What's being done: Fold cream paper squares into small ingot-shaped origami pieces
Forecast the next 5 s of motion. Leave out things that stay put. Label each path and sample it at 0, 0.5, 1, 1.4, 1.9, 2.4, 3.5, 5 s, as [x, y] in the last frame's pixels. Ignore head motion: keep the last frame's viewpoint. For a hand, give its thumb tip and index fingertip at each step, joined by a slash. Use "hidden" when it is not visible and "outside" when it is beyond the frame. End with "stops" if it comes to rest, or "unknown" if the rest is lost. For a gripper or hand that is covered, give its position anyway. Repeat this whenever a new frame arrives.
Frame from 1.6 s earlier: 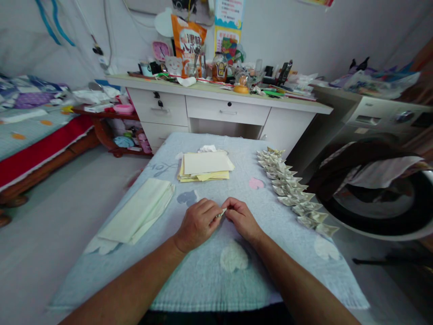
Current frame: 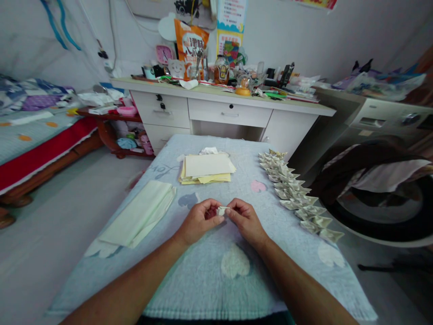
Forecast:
folded cream paper ingot: [223, 210] [222, 211] [224, 210] [224, 213] [220, 213] [221, 212] [222, 212] [214, 209]
left hand: [224, 216]/[222, 212] [222, 216]/[216, 219] [220, 214]/[213, 220] [221, 219]/[213, 222] [218, 218]/[211, 221] [221, 217]/[214, 220] [218, 215]/[214, 217] [215, 208]/[213, 208]
right hand: [226, 210]/[228, 215] [222, 215]/[225, 218] [223, 212]/[226, 215] [220, 217]/[225, 221] [221, 215]/[222, 221] stops

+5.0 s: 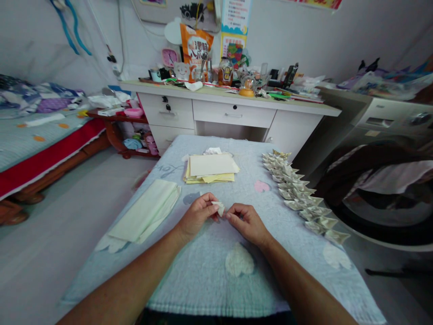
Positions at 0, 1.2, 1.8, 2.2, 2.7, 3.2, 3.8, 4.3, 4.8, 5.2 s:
folded cream paper ingot: [219, 208] [222, 214] [225, 209] [224, 208] [224, 207] [226, 208] [225, 205] [225, 206] [227, 210] [226, 210]
left hand: [220, 206]/[217, 206] [228, 217]/[225, 219] [225, 213]/[223, 208] [228, 215]/[224, 206] [224, 213]/[222, 205] [220, 206]/[224, 205] [219, 203]/[222, 203] [216, 199]/[219, 204] [220, 202]/[222, 207] [226, 215]/[223, 212]
right hand: [226, 215]/[228, 223] [227, 213]/[230, 218] [227, 212]/[230, 209] [225, 214]/[229, 209] [227, 213]/[229, 210] [231, 210]/[229, 211] [237, 209]/[234, 203] [237, 208]/[234, 208] [224, 217]/[224, 208] [226, 212]/[226, 215]

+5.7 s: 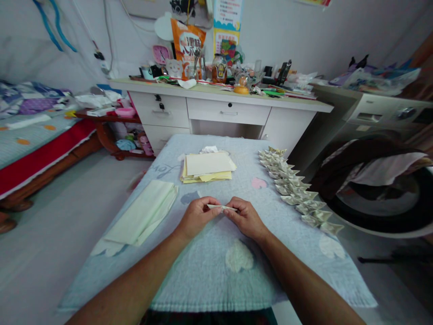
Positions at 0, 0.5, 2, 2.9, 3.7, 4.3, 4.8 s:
left hand: [222, 209]/[220, 209] [223, 209]/[221, 212] [217, 202]/[216, 212] [216, 204]/[218, 198] [222, 211]/[223, 205] [223, 210]/[226, 208] [223, 209]/[224, 201]
right hand: [224, 210]/[225, 216] [223, 211]/[226, 219] [224, 211]/[229, 220] [227, 209]/[234, 219] [226, 211]/[228, 203] [227, 209]/[228, 200] [225, 207]/[234, 205]

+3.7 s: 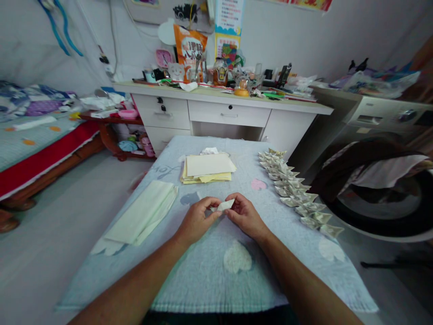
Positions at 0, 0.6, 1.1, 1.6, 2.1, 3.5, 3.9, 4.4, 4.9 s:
right hand: [225, 212]/[227, 204] [226, 210]/[227, 201] [224, 208]/[233, 206] [223, 208]/[228, 211] [224, 211]/[225, 210] [227, 211]/[224, 210] [228, 211]/[225, 210] [230, 211]/[231, 211] [228, 211]/[231, 205]

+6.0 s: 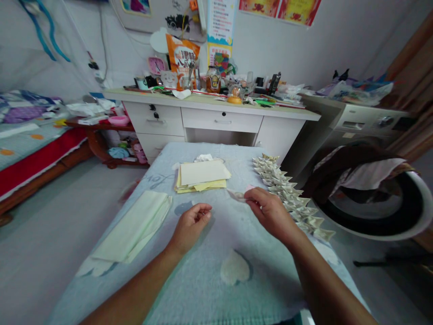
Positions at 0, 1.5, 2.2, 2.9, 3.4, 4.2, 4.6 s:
left hand: [211, 214]/[212, 210] [209, 215]/[211, 213] [204, 211]/[205, 209] [201, 209]/[203, 208] [200, 209]/[203, 208] [194, 204]/[195, 202] [195, 204]/[196, 201]
right hand: [250, 201]/[244, 202] [256, 173]/[253, 173] [209, 183]/[204, 178] [205, 180]/[202, 178] [200, 182]/[197, 180] [192, 183]/[193, 186] [196, 181]/[194, 183]

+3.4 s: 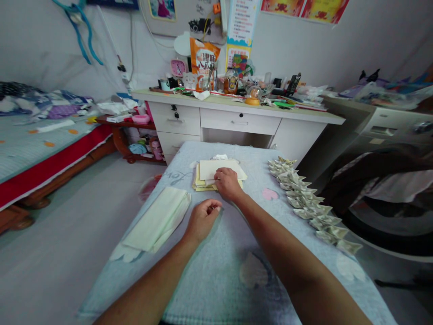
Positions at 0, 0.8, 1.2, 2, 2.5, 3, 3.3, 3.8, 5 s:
creased cream paper square: [219, 169] [220, 169] [220, 169] [217, 181] [235, 202] [239, 197] [240, 198] [248, 203] [254, 206]
creased cream paper square: hidden hidden hidden [216, 183] [235, 208] [237, 201] [238, 201] [232, 211] [209, 183]
left hand: [220, 208]/[222, 207] [213, 202]/[214, 201] [214, 203]/[215, 200] [214, 202]/[200, 186] [220, 212]/[224, 210] [222, 208]/[222, 208] [225, 209]/[224, 208] [221, 206]/[220, 204] [199, 193]/[192, 187]
right hand: [218, 182]/[215, 179] [210, 182]/[211, 185] [214, 180]/[212, 182] [229, 182]/[231, 184] [250, 218]/[248, 206] [254, 209]/[253, 211] [253, 210]/[251, 208] [256, 215]/[258, 216] [261, 204]/[273, 188]

